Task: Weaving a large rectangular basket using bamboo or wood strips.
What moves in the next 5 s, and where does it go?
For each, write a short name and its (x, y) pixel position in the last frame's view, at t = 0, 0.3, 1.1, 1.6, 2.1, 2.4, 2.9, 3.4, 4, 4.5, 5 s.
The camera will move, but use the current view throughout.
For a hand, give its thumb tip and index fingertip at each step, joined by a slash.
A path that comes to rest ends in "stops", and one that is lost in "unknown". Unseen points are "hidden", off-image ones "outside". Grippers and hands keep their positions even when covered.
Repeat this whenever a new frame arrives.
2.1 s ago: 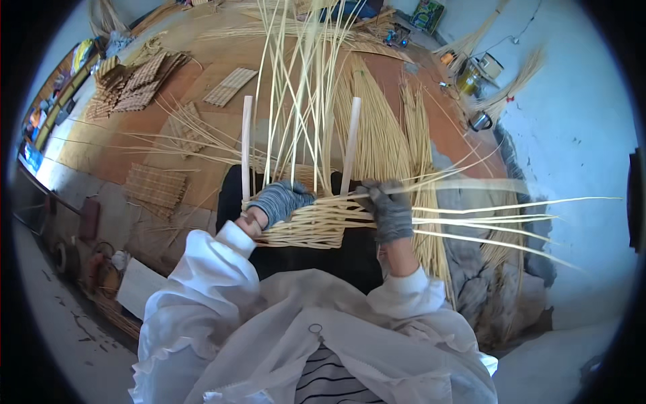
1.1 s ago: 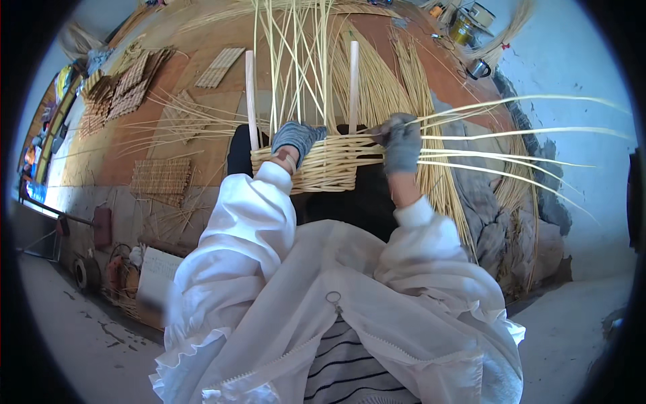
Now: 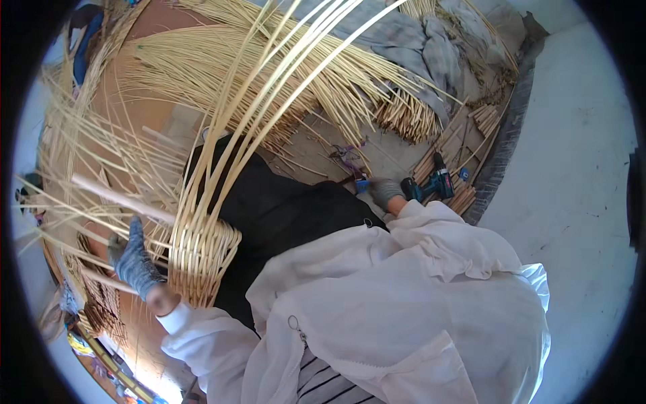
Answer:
rectangular woven basket: (200, 258) (200, 263) (184, 269) stops
blue and white tape measure: (362, 185) (376, 188) (498, 221) (301, 386) (179, 243) (119, 119) (125, 91) (126, 97) (138, 94) (150, 84) hidden
left hand: (131, 222)/(117, 236) (158, 264)/(121, 270) (264, 301)/(255, 290) (193, 371)/(177, 346) (102, 319)/(105, 308) (84, 282)/(87, 278) (89, 268)/(94, 263) (86, 275)/(91, 265) (86, 266)/(99, 268) (91, 290)/(87, 283) (92, 252)/(86, 238)
right hand: (366, 195)/(367, 190) (325, 173)/(325, 160) (480, 250)/(517, 170) (249, 359)/(233, 357) (163, 222)/(166, 225) (109, 152)/(115, 142) (96, 122)/(107, 120) (99, 130)/(105, 131) (103, 127)/(111, 117) (125, 93)/(125, 86) (129, 220)/(114, 222)

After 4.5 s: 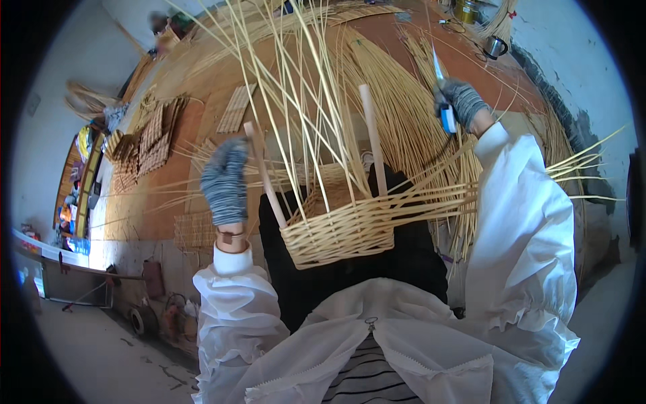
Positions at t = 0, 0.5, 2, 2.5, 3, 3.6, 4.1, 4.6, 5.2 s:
rectangular woven basket: (336, 226) (335, 230) (340, 228) (343, 226) (337, 228) (381, 160) (390, 171) (356, 84) (379, 75)
left hand: (239, 145)/(239, 137) (296, 134)/(303, 121) (363, 252)/(358, 204) (323, 157)/(325, 141) (271, 206)/(273, 203) (304, 113)/(317, 123) (314, 123)/(327, 126) unknown
right hand: (430, 101)/(428, 95) (348, 158)/(334, 145) (409, 205)/(405, 200) (353, 189)/(347, 173) (370, 164)/(384, 155) (409, 73)/(425, 80) (436, 109)/(442, 105) (441, 107)/(423, 95) (431, 120)/(414, 112)

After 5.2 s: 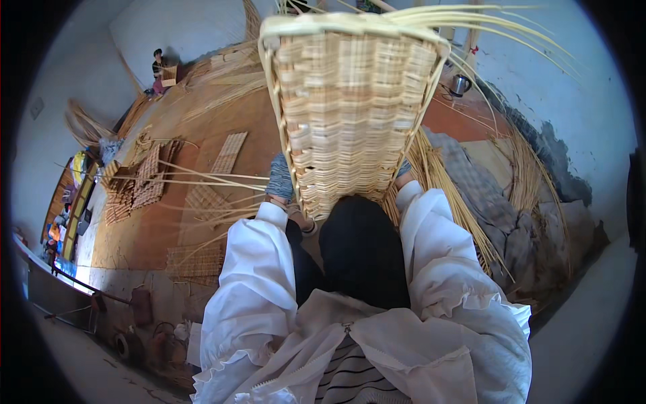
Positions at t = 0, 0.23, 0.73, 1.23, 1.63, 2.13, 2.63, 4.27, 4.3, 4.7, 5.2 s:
rectangular woven basket: (348, 111) (367, 137) (379, 104) outside (294, 184) (307, 158) (327, 199) (329, 224) (329, 223) (327, 226) (301, 247)
left hand: (294, 158)/(300, 154) (308, 178)/(315, 172) (296, 137)/(314, 129) (125, 103)/(124, 97) (181, 217)/(184, 209) (182, 163)/(185, 155) (232, 203)/(231, 199) (246, 210)/(249, 201) (246, 212)/(248, 203) (247, 252)/(251, 249) (219, 267)/(217, 270)
right hand: (389, 141)/(377, 138) (409, 173)/(399, 168) (396, 161)/(382, 155) outside (373, 106)/(367, 104) (392, 94)/(388, 97) (399, 138)/(398, 139) (400, 172)/(405, 182) (399, 172)/(404, 182) (405, 178)/(406, 183) (465, 278)/(465, 278)

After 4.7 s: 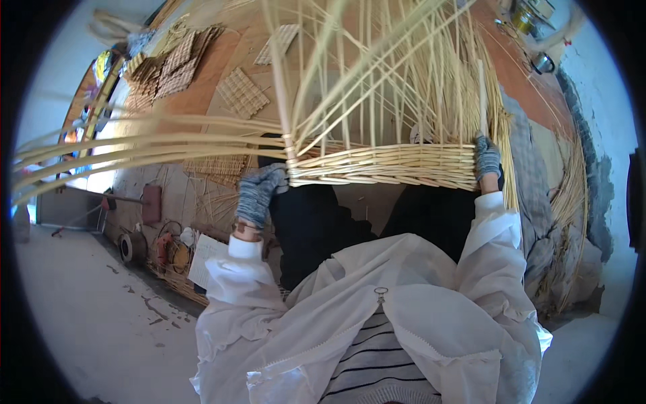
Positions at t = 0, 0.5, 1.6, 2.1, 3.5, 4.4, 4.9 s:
rectangular woven basket: (384, 162) (338, 168) (356, 170) (315, 157) (351, 175) (351, 174) (372, 153)
small brown hammer: hidden (466, 238) (466, 238) (466, 238) (227, 198) (251, 171) (506, 205)
left hand: (278, 173)/(283, 170) (239, 183)/(237, 187) (267, 208)/(257, 191) (244, 196)/(227, 183) (312, 180)/(286, 163) (308, 185)/(286, 172) (251, 135)/(256, 131)
right hand: (480, 135)/(477, 140) (488, 259)/(487, 259) (445, 252)/(447, 249) (429, 262)/(433, 258) (299, 189)/(296, 173) (311, 161)/(314, 150) (504, 200)/(502, 195)

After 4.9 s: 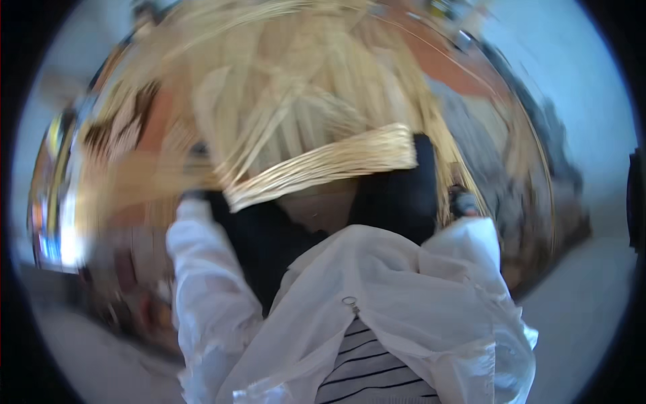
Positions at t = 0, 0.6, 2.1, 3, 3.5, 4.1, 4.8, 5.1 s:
rectangular woven basket: (318, 164) (253, 192) (245, 196) (298, 210) (332, 168) (316, 182) stops
blue and white tape measure: hidden hidden (394, 158) (408, 139) (423, 120) (224, 74) (423, 59) (420, 61)
small brown hammer: (456, 178) (436, 253) (447, 247) hidden hidden hidden hidden hidden
left hand: (205, 165)/(209, 161) (234, 226)/(233, 226) (239, 187)/(237, 189) (215, 173)/(215, 174) (214, 139)/(224, 136) (202, 84)/(203, 90) (204, 100)/(200, 113) (196, 102)/(195, 112)
right hand: (456, 177)/(452, 173) (412, 253)/(411, 254) (374, 178)/(366, 178) (405, 225)/(408, 221) (425, 130)/(422, 106) (229, 84)/(225, 77) (413, 65)/(415, 65) (412, 68)/(412, 67)

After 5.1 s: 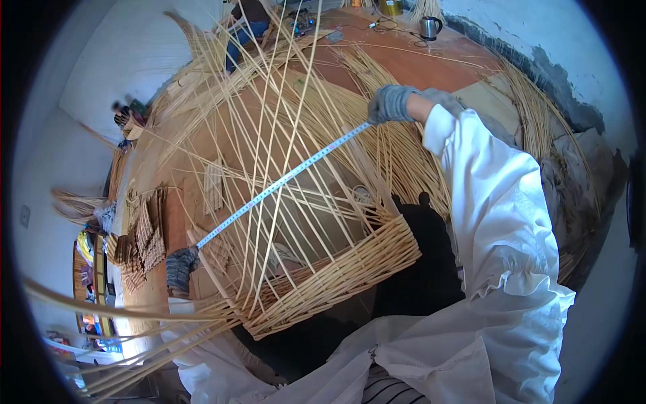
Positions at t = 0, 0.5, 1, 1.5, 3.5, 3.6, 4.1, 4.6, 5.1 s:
rectangular woven basket: (331, 275) (331, 275) (331, 275) (331, 275) (330, 278) (340, 266) (338, 270) (337, 275) (343, 267)
left hand: (186, 250)/(190, 258) (190, 240)/(194, 248) (187, 234)/(192, 239) (188, 243)/(187, 238) (224, 281)/(232, 281) (222, 290)/(230, 292) stops
right hand: (375, 122)/(375, 119) (378, 123)/(381, 119) (376, 118)/(381, 116) (376, 118)/(380, 112) (473, 215)/(478, 206) (360, 226)/(351, 218) (257, 231)/(261, 224) (208, 243)/(214, 233) (271, 251)/(262, 249)

